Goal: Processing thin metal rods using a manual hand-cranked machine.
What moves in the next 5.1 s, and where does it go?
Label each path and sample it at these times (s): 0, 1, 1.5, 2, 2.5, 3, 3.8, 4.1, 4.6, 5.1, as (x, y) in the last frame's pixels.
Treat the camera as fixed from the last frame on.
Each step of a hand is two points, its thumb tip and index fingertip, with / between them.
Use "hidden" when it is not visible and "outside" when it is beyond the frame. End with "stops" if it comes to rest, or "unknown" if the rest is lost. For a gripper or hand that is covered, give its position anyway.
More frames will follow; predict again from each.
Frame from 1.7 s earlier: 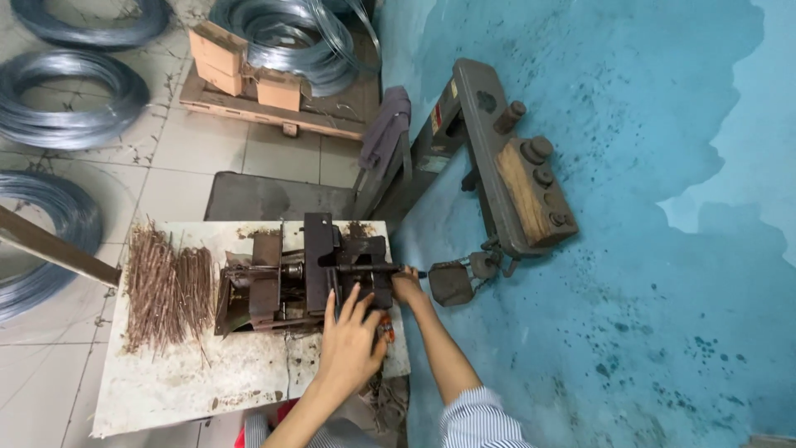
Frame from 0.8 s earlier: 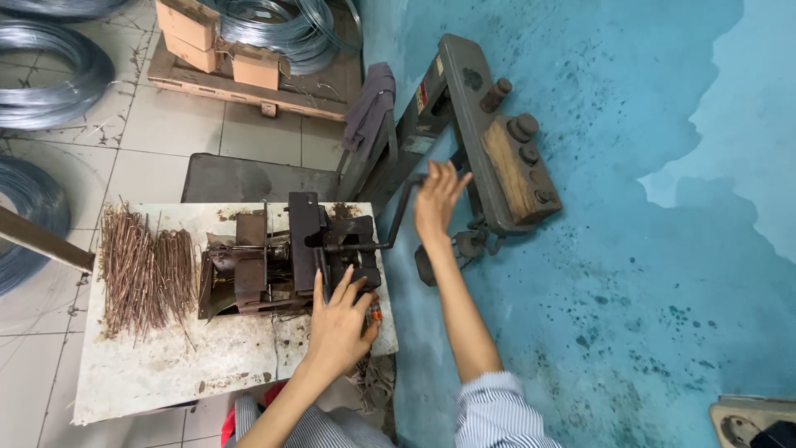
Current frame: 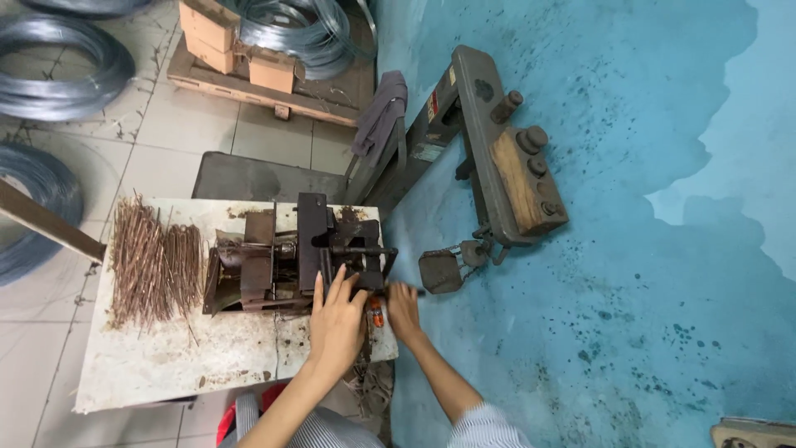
black metal crank handle: (389, 265) (395, 216) (391, 265) (411, 282) (403, 211) (387, 232) (393, 266) (393, 264) stops
hinged clamp lever with black grip: (326, 265) (326, 265) (326, 265) (326, 265) (326, 265) (326, 265) (326, 265) (330, 278) (328, 147) (310, 117)
left hand: (351, 316)/(364, 291) (364, 323)/(372, 298) (356, 314)/(368, 289) (360, 320)/(371, 293) (372, 320)/(373, 298) (360, 311)/(372, 298) (366, 297)/(373, 283) (283, 254)/(269, 226) stops
right hand: (396, 300)/(387, 287) (414, 194)/(410, 162) (384, 295)/(388, 277) (439, 301)/(443, 303) (426, 180)/(431, 163) (393, 207)/(394, 204) (375, 301)/(397, 279) (324, 328)/(328, 302) (314, 123)/(324, 108) (306, 110)/(323, 83)

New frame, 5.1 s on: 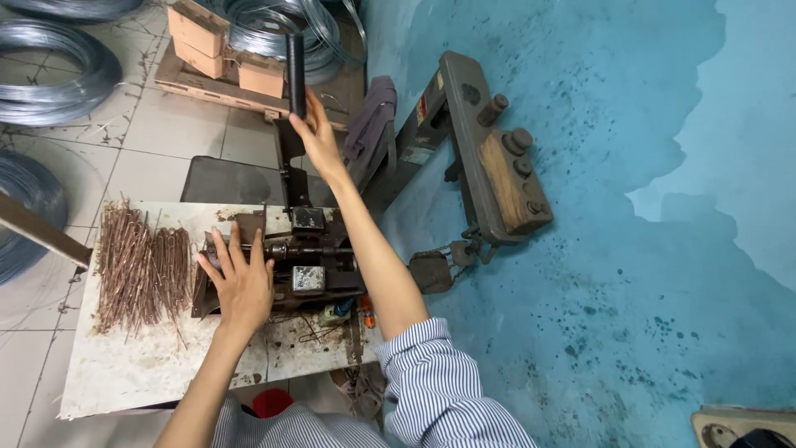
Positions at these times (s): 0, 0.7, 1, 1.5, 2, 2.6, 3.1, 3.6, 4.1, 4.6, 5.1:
left hand: (272, 261)/(258, 233) (270, 257)/(256, 230) (270, 262)/(257, 232) (267, 263)/(260, 228) (276, 252)/(275, 256) (282, 266)/(265, 227) (168, 294)/(154, 290) (183, 291)/(175, 282) (180, 291)/(174, 291) (186, 304)/(181, 301) (187, 321)/(180, 319)
right hand: (290, 115)/(307, 88) (383, 235)/(380, 253) (385, 236)/(376, 257) (407, 240)/(390, 249) (387, 235)/(383, 236) (375, 238)/(373, 237) (216, 282)/(217, 280) (210, 326)/(210, 308) (212, 324)/(209, 305) (180, 309)/(177, 303) (182, 293)/(193, 289)

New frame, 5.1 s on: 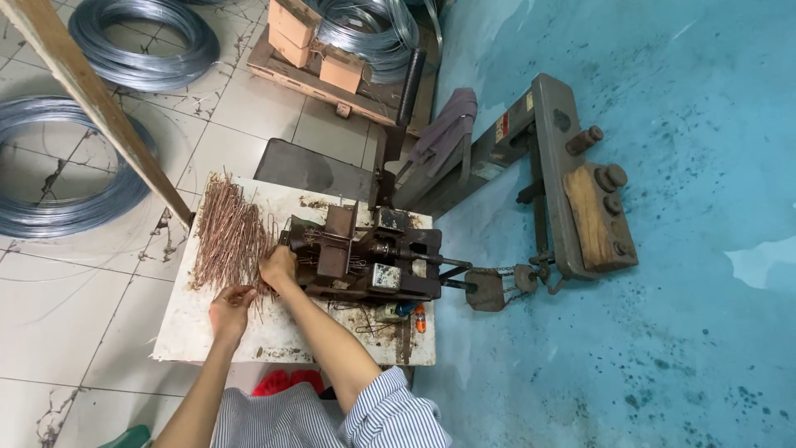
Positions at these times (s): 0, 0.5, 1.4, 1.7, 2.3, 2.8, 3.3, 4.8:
thin copper-colored rod: hidden hidden (256, 237) (261, 173) (361, 230) (360, 230) (362, 232) hidden
thin copper-colored rod: hidden hidden hidden (230, 254) (279, 237) (334, 237) (348, 240) hidden
left hand: (259, 291)/(253, 287) (254, 290)/(250, 277) (252, 250)/(254, 243) (241, 258)/(239, 250) (263, 231)/(265, 222) (318, 238)/(326, 225) (322, 266)/(345, 240) (340, 285)/(355, 245)
right hand: (256, 263)/(265, 262) (266, 240)/(268, 240) (260, 225)/(258, 223) (259, 188)/(257, 186) (384, 240)/(381, 236) (372, 246)/(373, 245) (366, 250)/(380, 233) (461, 263)/(481, 259)

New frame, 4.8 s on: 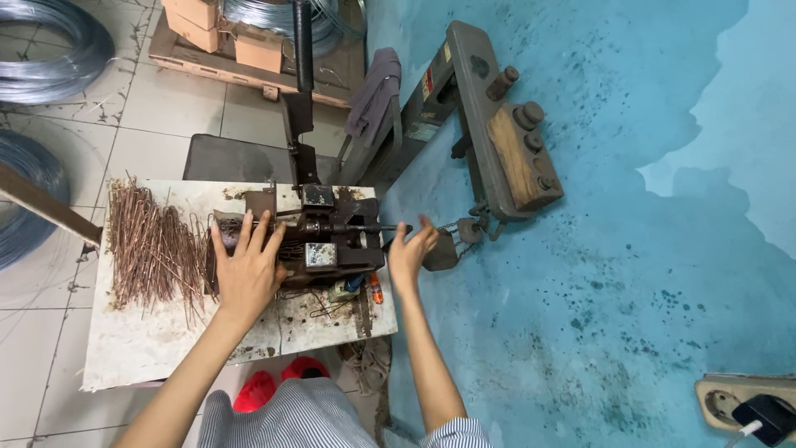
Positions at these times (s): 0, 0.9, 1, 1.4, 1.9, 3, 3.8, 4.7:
black metal crank handle: (404, 236) (393, 233) (388, 219) (397, 181) (393, 234) (396, 239) (391, 233) (407, 257)
hinged clamp lever with black grip: (302, 97) (302, 97) (302, 97) (302, 97) (302, 97) (346, 189) (324, 251) (325, 249)
left hand: (277, 269)/(283, 225) (281, 265)/(272, 216) (281, 264)/(272, 216) (282, 264)/(273, 216) (287, 254)/(273, 216) (391, 190)/(388, 172) (383, 351)/(378, 312) (386, 319)/(371, 307)
right hand: (399, 225)/(418, 218) (390, 221)/(383, 242) (393, 222)/(383, 234) (388, 216)/(388, 200) (392, 220)/(387, 237) (361, 219)/(365, 207) (407, 219)/(400, 209) (443, 290)/(444, 279)

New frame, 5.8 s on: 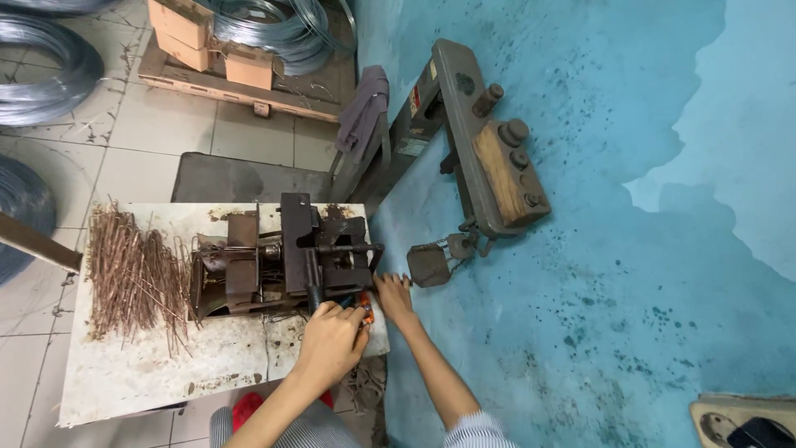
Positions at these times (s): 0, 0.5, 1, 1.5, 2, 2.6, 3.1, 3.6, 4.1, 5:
black metal crank handle: (376, 261) (392, 260) (375, 213) (376, 263) (398, 262) (382, 211) (378, 246) (385, 286) (400, 238) (375, 229)
right hand: (371, 289)/(372, 274) (435, 265)/(442, 270) (386, 205)/(392, 163) (378, 296)/(378, 290) (436, 268)/(444, 270) (404, 194)/(402, 156) (373, 263)/(373, 231) (406, 322)/(397, 314) (441, 222)/(445, 220) (378, 214)/(376, 200)

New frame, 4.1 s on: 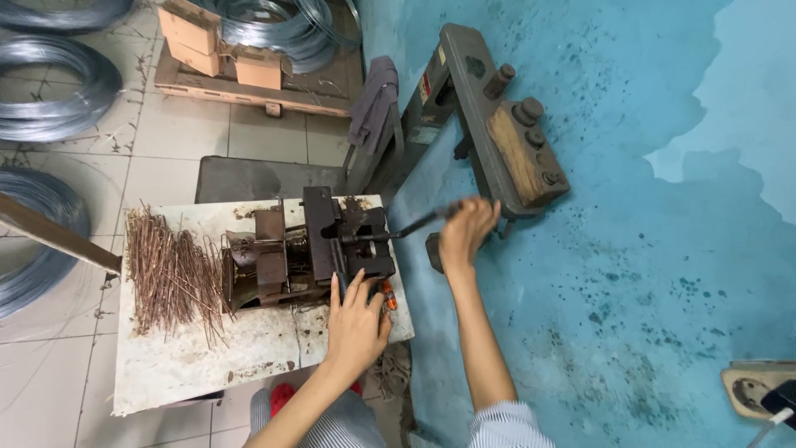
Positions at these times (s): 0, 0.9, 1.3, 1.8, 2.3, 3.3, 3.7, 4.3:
black metal crank handle: (420, 223) (393, 219) (396, 248) (408, 273) (423, 229) (394, 233) (395, 254) (422, 245)
left hand: (384, 314)/(382, 296) (376, 308)/(378, 295) (367, 307)/(377, 291) (373, 308)/(377, 292) (378, 311)/(377, 298) (376, 307)/(378, 294) (378, 307)/(377, 286) (383, 311)/(380, 288)
right hand: (459, 207)/(462, 205) (394, 204)/(391, 190) (389, 277)/(393, 261) (430, 304)/(424, 301) (458, 219)/(459, 218) (387, 226)/(391, 216) (400, 279)/(398, 275) (461, 257)/(461, 247)

